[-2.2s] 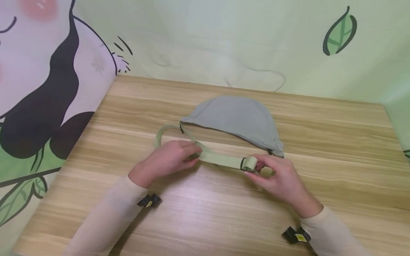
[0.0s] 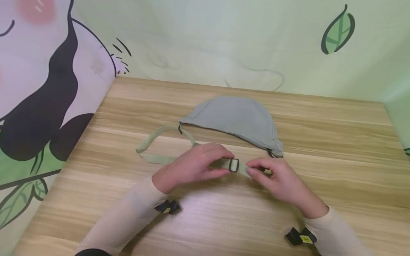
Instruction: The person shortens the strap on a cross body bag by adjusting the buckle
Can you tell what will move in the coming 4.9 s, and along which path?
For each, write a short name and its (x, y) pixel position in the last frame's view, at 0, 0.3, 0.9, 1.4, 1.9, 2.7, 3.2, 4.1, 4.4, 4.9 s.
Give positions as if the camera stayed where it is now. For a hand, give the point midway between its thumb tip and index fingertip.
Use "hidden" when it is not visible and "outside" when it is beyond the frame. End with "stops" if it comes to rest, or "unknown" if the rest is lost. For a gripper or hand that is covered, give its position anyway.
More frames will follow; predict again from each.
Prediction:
right hand: (241, 168) (239, 168) (239, 165) (237, 165) (237, 165) (232, 167) (232, 164) (238, 165) (238, 167) (234, 166)

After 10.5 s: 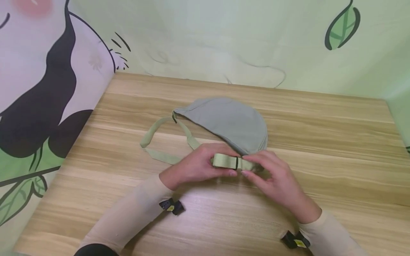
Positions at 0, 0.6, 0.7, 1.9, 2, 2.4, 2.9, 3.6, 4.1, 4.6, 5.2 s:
left hand: (233, 164) (232, 167) (232, 167) (231, 167) (230, 168) (224, 162) (211, 158) (197, 155) (199, 156) (200, 143) (197, 147)
right hand: (237, 163) (234, 164) (234, 164) (236, 164) (236, 164) (240, 164) (247, 162) (256, 165) (258, 166) (255, 171) (257, 168)

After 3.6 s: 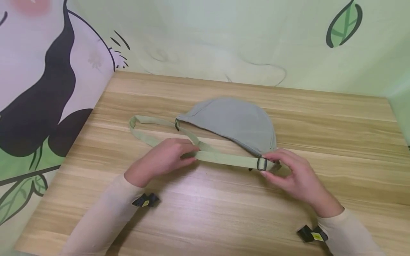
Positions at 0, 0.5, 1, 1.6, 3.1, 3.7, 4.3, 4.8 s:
gray cross body bag with green strap: (234, 122) (235, 122) (234, 121) (236, 121) (240, 123) stops
left hand: (196, 154) (198, 155) (200, 142) (197, 146) (209, 157) (212, 158) (209, 150) (197, 151)
right hand: (256, 164) (258, 165) (254, 171) (257, 167) (287, 157) (288, 157) (297, 153) (306, 147)

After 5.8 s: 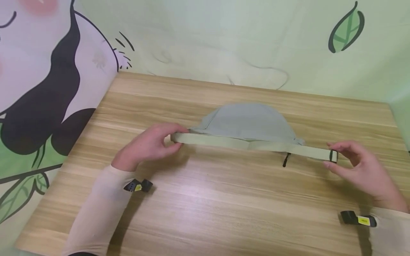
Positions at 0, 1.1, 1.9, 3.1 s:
gray cross body bag with green strap: (247, 124) (245, 123) (244, 125) (236, 117)
right hand: (316, 155) (320, 154) (325, 151) (296, 151)

